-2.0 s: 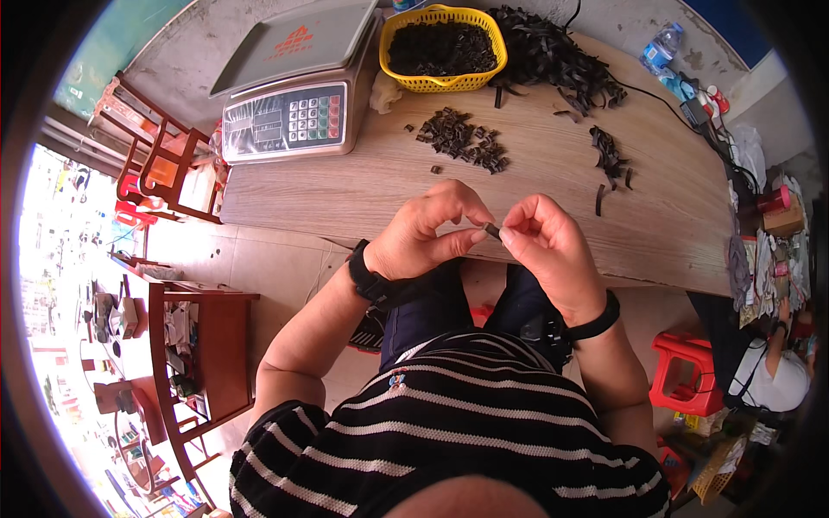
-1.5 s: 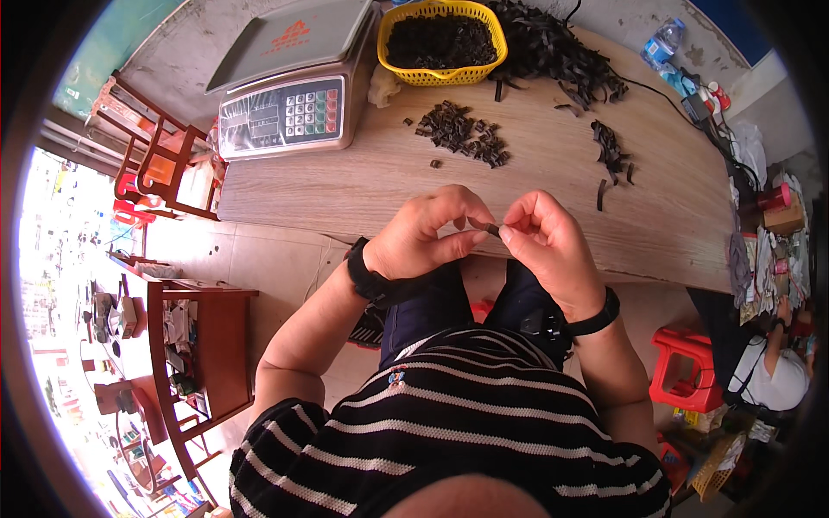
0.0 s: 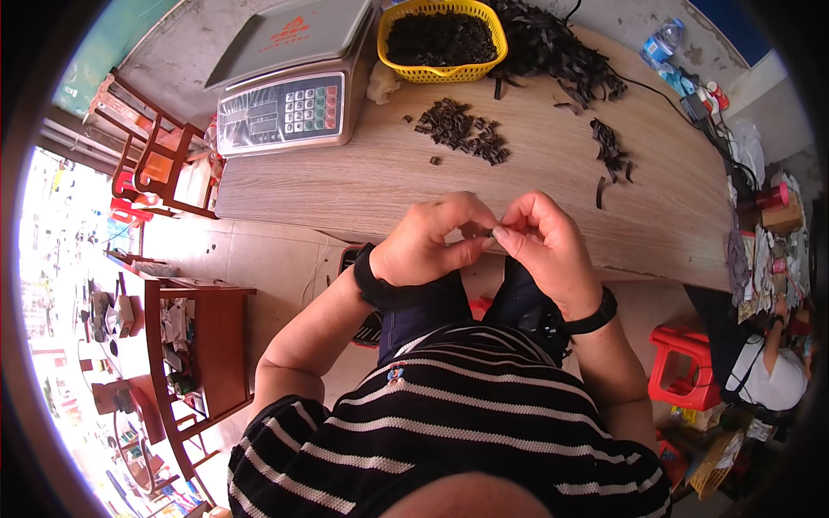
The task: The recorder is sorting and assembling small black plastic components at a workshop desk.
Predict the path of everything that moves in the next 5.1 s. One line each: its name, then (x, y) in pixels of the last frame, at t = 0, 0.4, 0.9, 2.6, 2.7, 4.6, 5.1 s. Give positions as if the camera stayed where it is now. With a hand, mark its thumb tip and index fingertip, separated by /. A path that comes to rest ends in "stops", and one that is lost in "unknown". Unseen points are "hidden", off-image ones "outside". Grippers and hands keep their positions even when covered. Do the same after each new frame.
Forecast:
black fabric strip: (490, 234) (507, 220) (502, 218) (494, 220) (493, 221) (410, 257) hidden
black fabric strip: (600, 193) (600, 193) (600, 193) (600, 193) (600, 193) (598, 193) (568, 214)
left hand: (483, 248)/(490, 229) (470, 213)/(479, 187) (466, 213)/(476, 199) (482, 225)/(479, 211) (478, 223)/(478, 211) (413, 266)/(409, 248) (359, 286)/(362, 281)
right hand: (495, 234)/(504, 226) (488, 230)/(502, 211) (490, 229)/(503, 213) (498, 228)/(501, 217) (498, 227)/(501, 216) (595, 224)/(601, 200) (547, 267)/(572, 218)

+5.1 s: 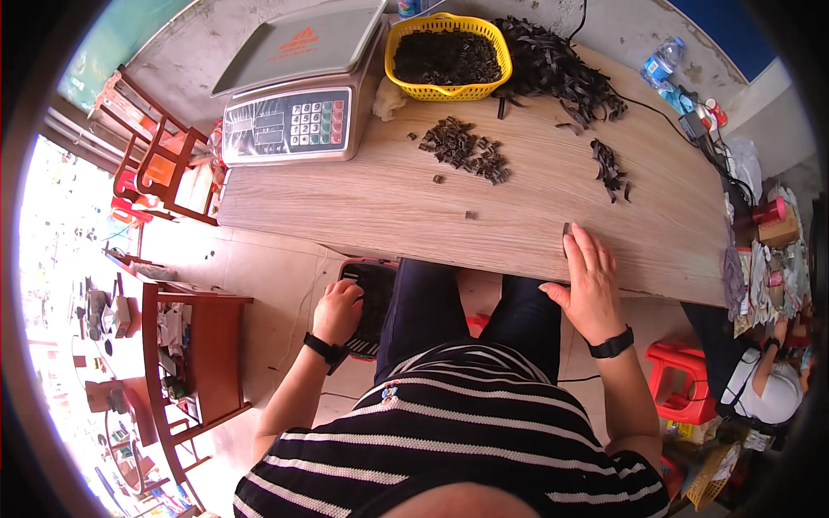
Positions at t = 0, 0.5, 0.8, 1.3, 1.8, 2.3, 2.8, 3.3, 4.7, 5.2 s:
black fabric strip: (566, 233) (535, 246) (526, 240) (507, 229) (509, 221) (511, 225) (510, 227) (508, 224) (502, 231) (502, 238)
small black plastic buckle: (471, 215) (469, 217) (467, 219) (464, 221) (476, 211) (482, 206) (486, 208) (480, 207) (493, 227) (491, 232)
left hand: (357, 300)/(361, 295) (464, 265)/(467, 226) (451, 272)/(461, 256) (452, 223)/(456, 218) (468, 217)/(471, 206) (474, 214)/(474, 203) (479, 218)/(474, 205) (466, 213)/(471, 202) (472, 221)/(479, 221) (480, 232)/(476, 226)
right hand: (545, 284)/(570, 236) (529, 283)/(534, 252) (535, 276)/(534, 268) (499, 228)/(508, 224) (494, 217)/(502, 217) (488, 215)/(498, 220) (486, 217)/(498, 222) (485, 217)/(492, 219) (489, 235)/(502, 221) (484, 242)/(499, 230)

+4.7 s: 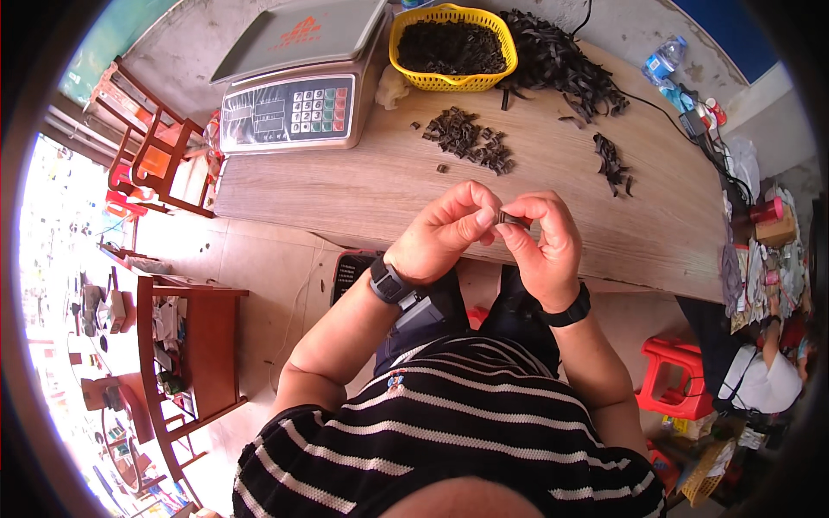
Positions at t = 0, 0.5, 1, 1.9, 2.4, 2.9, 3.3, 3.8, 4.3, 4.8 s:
black fabric strip: (512, 220) (511, 227) (512, 228) (500, 241) (495, 223) (492, 224) (487, 219) (486, 227) (431, 257) hidden
small black plastic buckle: (500, 216) (498, 222) (497, 216) (487, 230) hidden hidden hidden hidden hidden hidden
left hand: (480, 210)/(487, 210) (488, 221)/(483, 215) (485, 221)/(483, 207) (475, 224)/(479, 228) (470, 218)/(470, 213) (481, 233)/(481, 224) (473, 227)/(474, 223) (471, 229)/(478, 228) (418, 262)/(417, 257) (342, 285)/(339, 283)
right hand: (496, 225)/(509, 210) (492, 231)/(507, 219) (497, 232)/(510, 220) (499, 243)/(500, 231) (506, 243)/(512, 237) (502, 233)/(499, 220) (507, 227)/(511, 211) (494, 234)/(500, 229) (539, 220)/(543, 193) (579, 247)/(588, 216)

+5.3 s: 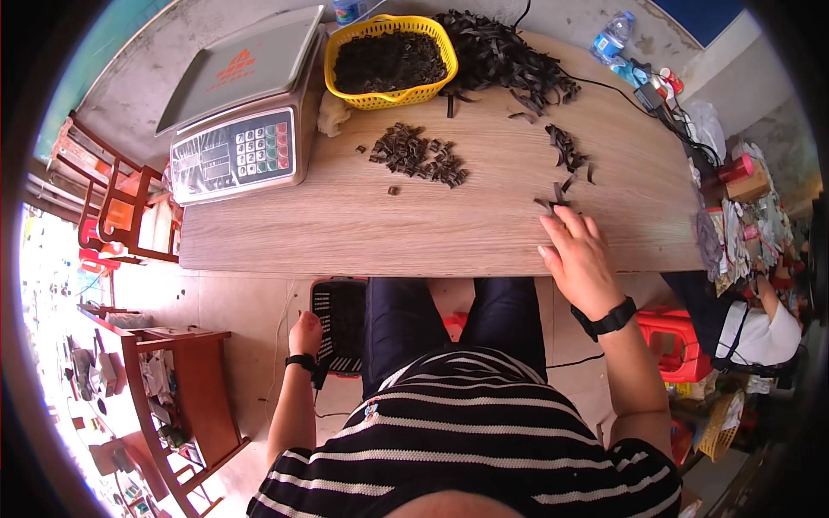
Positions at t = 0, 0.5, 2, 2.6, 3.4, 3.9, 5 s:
black fabric strip: (548, 207) (505, 225) (498, 255) (528, 239) (478, 240) (484, 249) (472, 242)
small black plastic buckle: (394, 190) (394, 190) (443, 224) (458, 226) (468, 242) (469, 258) (460, 244)
left hand: (316, 322)/(314, 319) (389, 260)/(387, 219) (430, 228)/(436, 224) (450, 231)/(450, 219) (459, 253)/(464, 224) (448, 270)/(484, 238) (447, 241)/(449, 196)
right hand: (548, 248)/(549, 221) (516, 259)/(515, 230) (501, 280)/(500, 253) (512, 237)/(516, 235) (485, 240)/(483, 215) (477, 260)/(468, 233) (466, 247)/(469, 231)

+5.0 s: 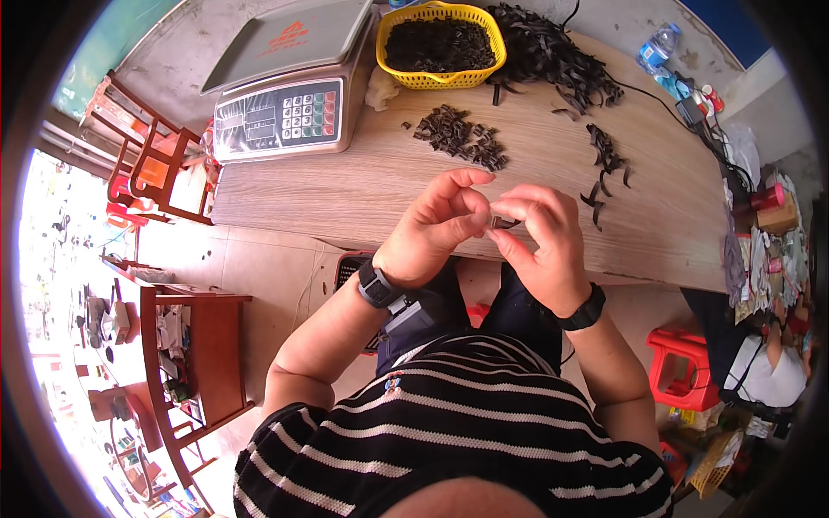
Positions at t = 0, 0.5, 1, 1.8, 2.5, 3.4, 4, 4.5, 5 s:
black fabric strip: (505, 223) (509, 216) (506, 234) (511, 240) (506, 243) (508, 235) (510, 233) (499, 236) (494, 206)
small black plastic buckle: (494, 221) (503, 215) (496, 234) (501, 239) (497, 243) (500, 232) (504, 230) (494, 235) hidden
left hand: (481, 218)/(487, 176) (474, 218)/(486, 195) (472, 224)/(481, 222) (485, 233)/(488, 230) (484, 249)/(498, 210) (484, 232)/(499, 184) (493, 235)/(495, 196) (483, 232)/(483, 226) (476, 215)/(478, 208)
right hand: (498, 228)/(504, 210) (499, 229)/(512, 213) (496, 244)/(506, 228) (499, 250)/(512, 237) (498, 252)/(507, 238) (503, 244)/(512, 231) (509, 242)/(512, 226) (505, 239)/(511, 228) (512, 232)/(512, 227)

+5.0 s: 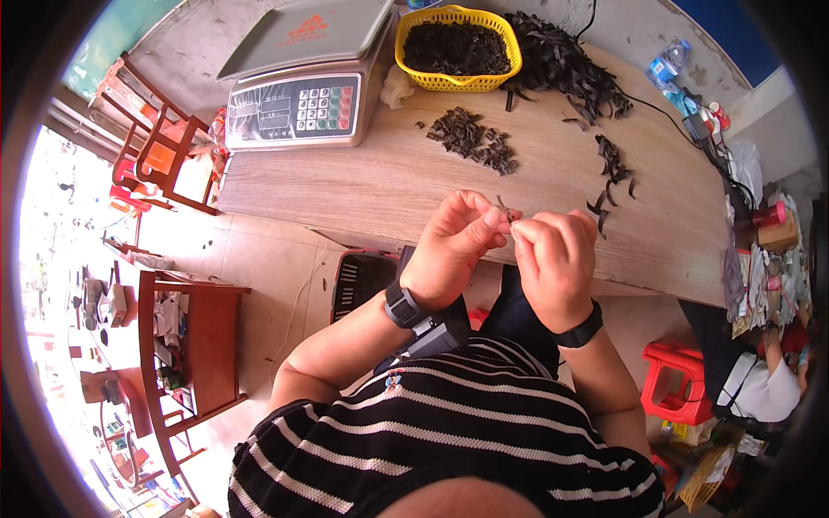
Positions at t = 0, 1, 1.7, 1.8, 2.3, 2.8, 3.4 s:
black fabric strip: (504, 208) (504, 220) (355, 280) hidden hidden hidden hidden
black fabric strip: (595, 208) hidden (589, 220) (572, 224) (542, 232) (534, 241) (525, 253)
left hand: (486, 216)/(488, 209) (493, 232)/(500, 219) (357, 286)/(359, 279) (346, 287)/(346, 282) (349, 287)/(351, 279) (415, 153)/(423, 120) (436, 247)/(442, 214)
right hand: (520, 235)/(521, 229) (567, 229)/(567, 215) (572, 264)/(589, 235) (560, 270)/(573, 239) (527, 283)/(537, 244) (531, 272)/(530, 245) (524, 270)/(522, 254)

